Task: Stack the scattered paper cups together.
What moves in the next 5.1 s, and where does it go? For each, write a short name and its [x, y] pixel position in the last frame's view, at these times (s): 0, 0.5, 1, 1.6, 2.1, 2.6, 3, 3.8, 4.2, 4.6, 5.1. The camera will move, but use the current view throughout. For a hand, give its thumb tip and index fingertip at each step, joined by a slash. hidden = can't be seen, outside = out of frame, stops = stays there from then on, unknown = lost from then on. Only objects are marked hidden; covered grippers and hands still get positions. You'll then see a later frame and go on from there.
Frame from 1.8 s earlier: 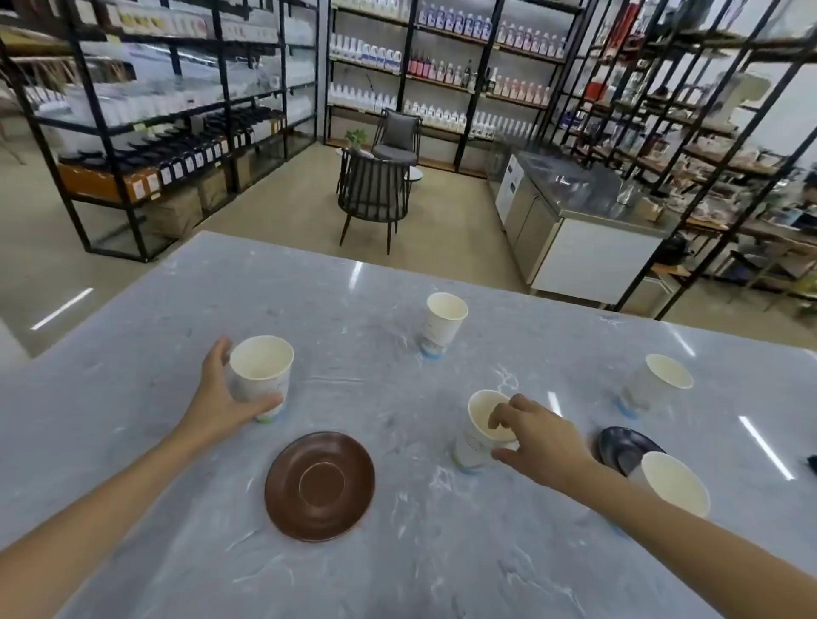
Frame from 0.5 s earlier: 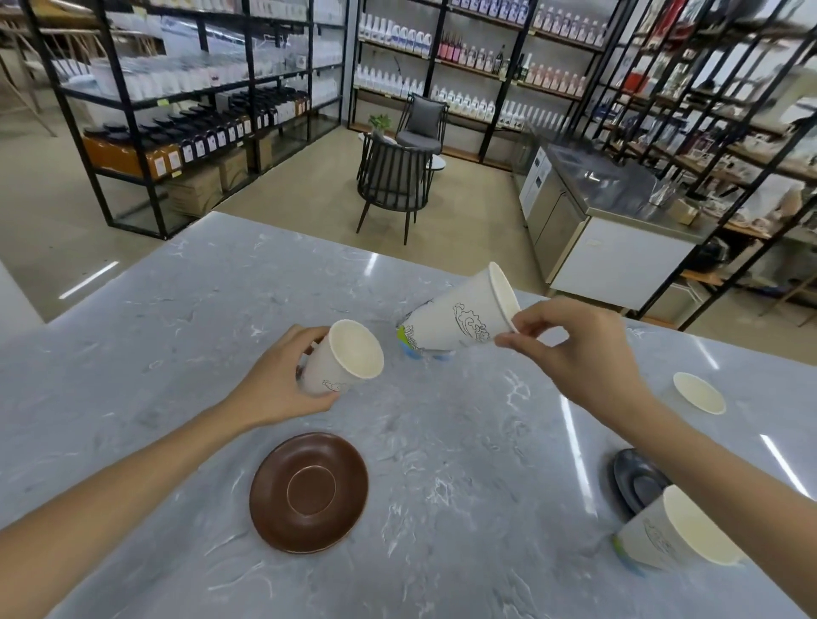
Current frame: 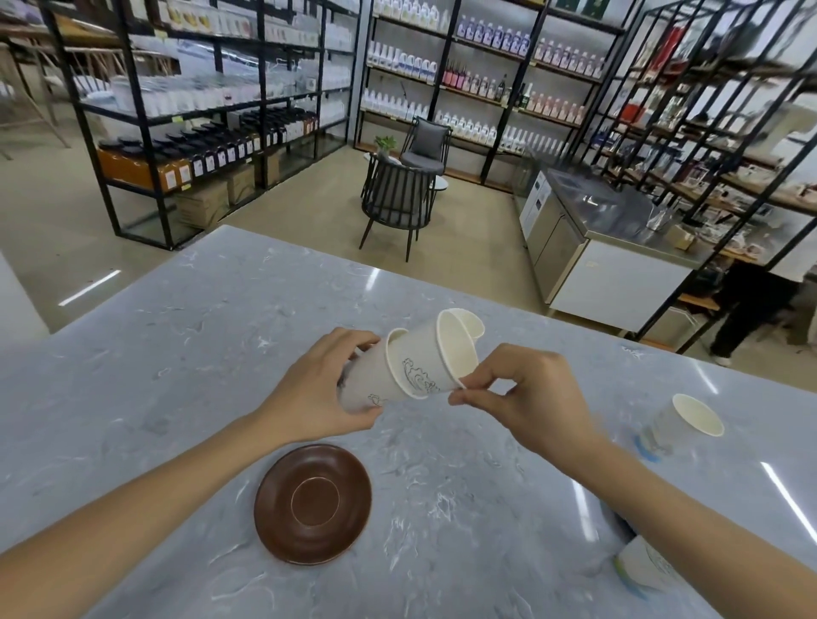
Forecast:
white paper cup: [373, 378] [382, 375] [364, 342] [363, 358] [364, 374] [387, 401] [404, 423] [520, 522] [580, 559] [611, 584] [621, 577]
white paper cup: [431, 355] [418, 357] [382, 322] [380, 338] [384, 355] [410, 388] [431, 406] [546, 506] [603, 540] [630, 563] [637, 557]
white paper cup: [470, 325] [470, 325] [470, 325] [448, 334] [447, 331] [464, 354] [454, 401] [595, 520] [680, 563] [729, 594] [739, 589]
white paper cup: [645, 567] [645, 567] [645, 567] [645, 567] [645, 567] [645, 567] [645, 567] [645, 567] [645, 567] [765, 601] outside
left hand: [380, 412]/[381, 344] [393, 411]/[392, 338] [370, 372]/[359, 317] [369, 384]/[359, 336] [368, 404]/[360, 354] [395, 435]/[388, 368] [416, 458]/[412, 382] [524, 562]/[518, 484] [588, 602]/[580, 526] outside/[608, 551] outside/[615, 538]
right hand: [452, 399]/[467, 389] [428, 397]/[429, 384] [457, 356]/[465, 315] [462, 341]/[467, 340] [478, 344]/[483, 337] [505, 376]/[503, 364] [484, 433]/[476, 414] [676, 575]/[667, 546] [773, 613]/[757, 582] [748, 600]/[736, 580] [799, 574]/[792, 561]

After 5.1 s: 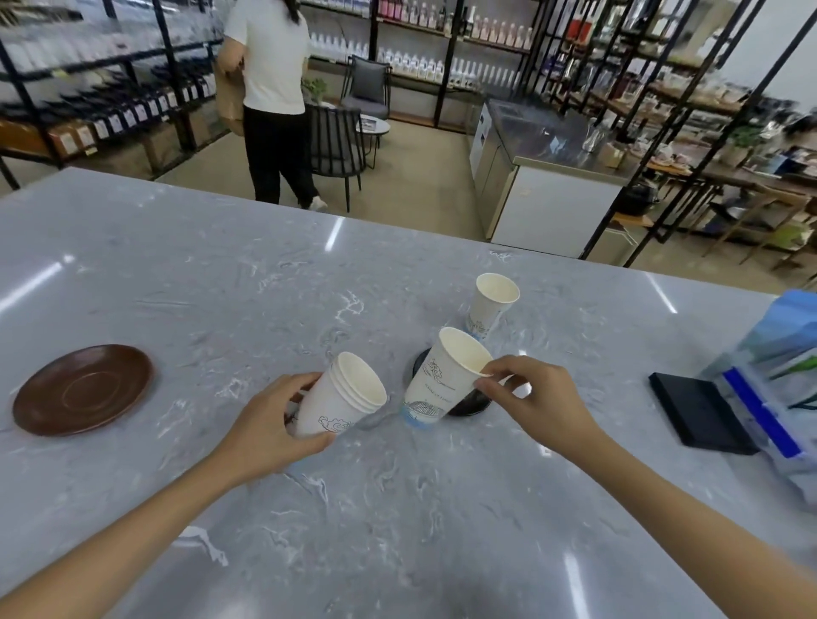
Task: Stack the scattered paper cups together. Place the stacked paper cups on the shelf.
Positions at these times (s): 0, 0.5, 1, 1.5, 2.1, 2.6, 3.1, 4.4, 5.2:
white paper cup: [329, 407] [378, 389] [408, 374] [420, 335] [411, 331] [407, 330] [400, 322] [81, 375] outside
white paper cup: [350, 391] [399, 379] [432, 365] [437, 321] [426, 319] [423, 320] [420, 309] [89, 335] outside
white paper cup: [359, 382] [406, 375] [440, 360] [444, 316] [432, 315] [429, 315] [425, 304] [91, 326] outside
white paper cup: [444, 376] [457, 346] [455, 354] [449, 312] [435, 314] [432, 315] [426, 303] [118, 321] outside
white paper cup: [490, 304] [490, 304] [490, 304] [490, 304] [493, 306] [498, 274] [459, 280] [122, 306] outside
left hand: [334, 443]/[331, 377] [380, 423]/[386, 357] [411, 403]/[415, 337] [425, 363]/[424, 306] [415, 357]/[411, 311] [413, 358]/[409, 310] [409, 349]/[400, 293] [110, 393]/[66, 339] outside
right hand: [483, 384]/[485, 377] [503, 366]/[502, 363] [477, 390]/[472, 377] [475, 363]/[474, 319] [518, 308]/[519, 303] [536, 278]/[538, 275] [500, 295]/[499, 290] [150, 334]/[131, 304] outside

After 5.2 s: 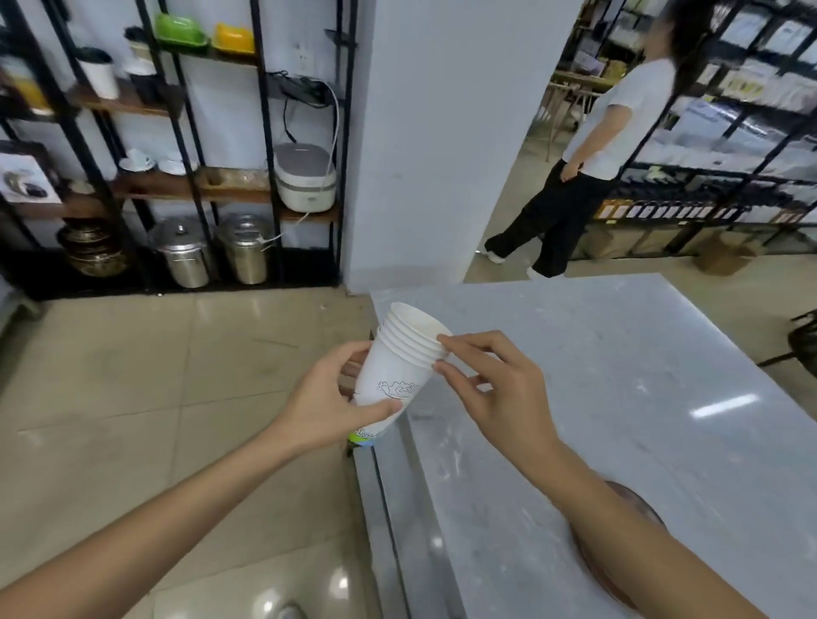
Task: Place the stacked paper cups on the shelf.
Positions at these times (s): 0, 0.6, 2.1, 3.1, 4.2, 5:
white paper cup: [388, 385] [244, 301] outside outside outside outside
white paper cup: [403, 351] [242, 259] outside outside outside outside
white paper cup: [407, 345] [241, 251] outside outside outside outside
white paper cup: [411, 337] [244, 244] outside outside outside outside
white paper cup: [417, 325] [243, 231] outside outside outside outside
left hand: [398, 408]/[383, 349] [251, 311]/[229, 269] outside outside outside outside
right hand: [446, 365]/[446, 335] [278, 261]/[273, 243] outside outside outside outside

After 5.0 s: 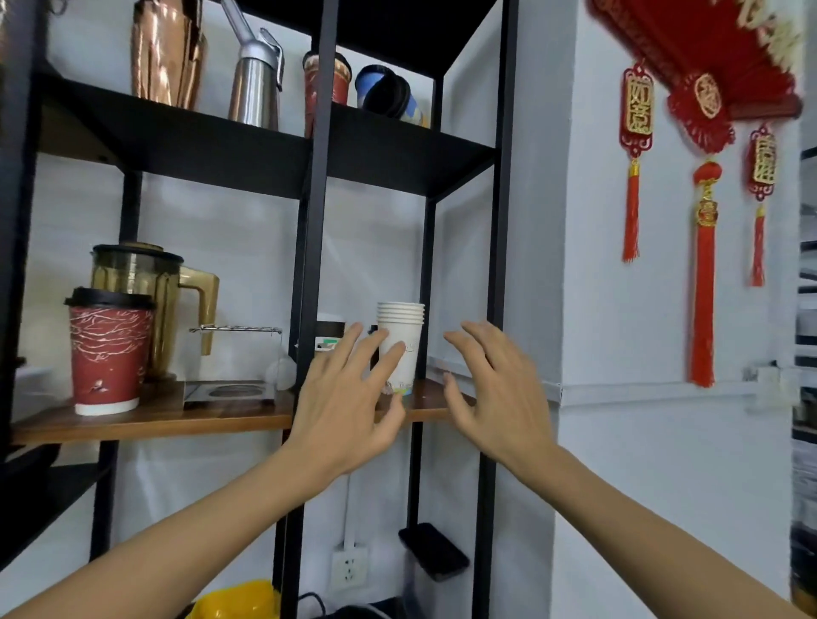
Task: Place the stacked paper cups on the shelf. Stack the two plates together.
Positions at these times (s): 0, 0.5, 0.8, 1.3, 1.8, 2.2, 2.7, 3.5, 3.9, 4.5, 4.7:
left hand: [397, 399]/[395, 350] [439, 586]/[441, 498] outside unknown
right hand: [451, 378]/[454, 340] [522, 554]/[535, 480] outside unknown

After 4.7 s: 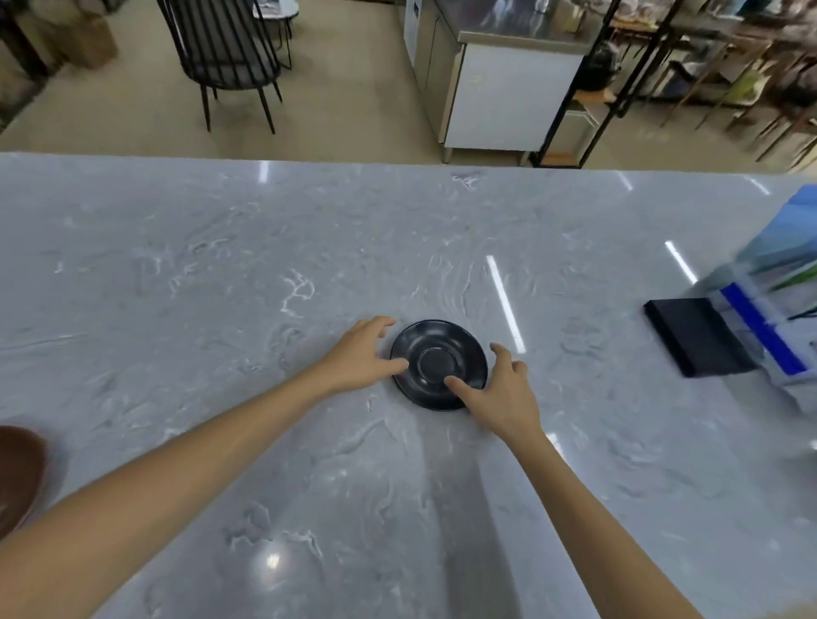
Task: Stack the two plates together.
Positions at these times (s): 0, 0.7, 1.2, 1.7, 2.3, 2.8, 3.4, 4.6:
black plate: [438, 364] [432, 372] [405, 387] [316, 434] [147, 487] [16, 503] outside outside
left hand: [405, 366]/[393, 322] [420, 381]/[431, 323] [392, 401]/[401, 332] [296, 453]/[299, 365] [99, 523]/[99, 408] outside outside outside
right hand: [445, 380]/[492, 346] [437, 383]/[469, 338] [411, 405]/[443, 346] [312, 460]/[351, 383] [100, 536]/[160, 433] outside/[29, 424] outside/[12, 408] outside/[37, 429]

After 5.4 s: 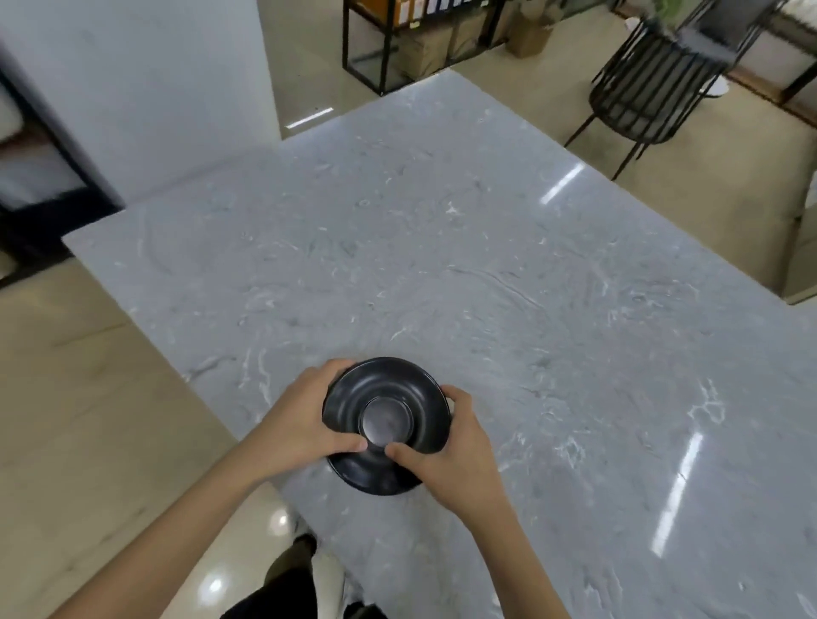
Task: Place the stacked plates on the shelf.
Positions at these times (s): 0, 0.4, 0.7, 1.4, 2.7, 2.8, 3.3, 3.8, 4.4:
black plate: [386, 425] [266, 451] [102, 466] outside outside outside outside outside outside
left hand: [370, 445]/[367, 363] [256, 489]/[223, 401] [102, 507]/[32, 429] outside outside outside outside outside outside
right hand: [385, 452]/[432, 390] [276, 480]/[302, 392] [116, 492]/[128, 392] outside outside outside outside outside outside

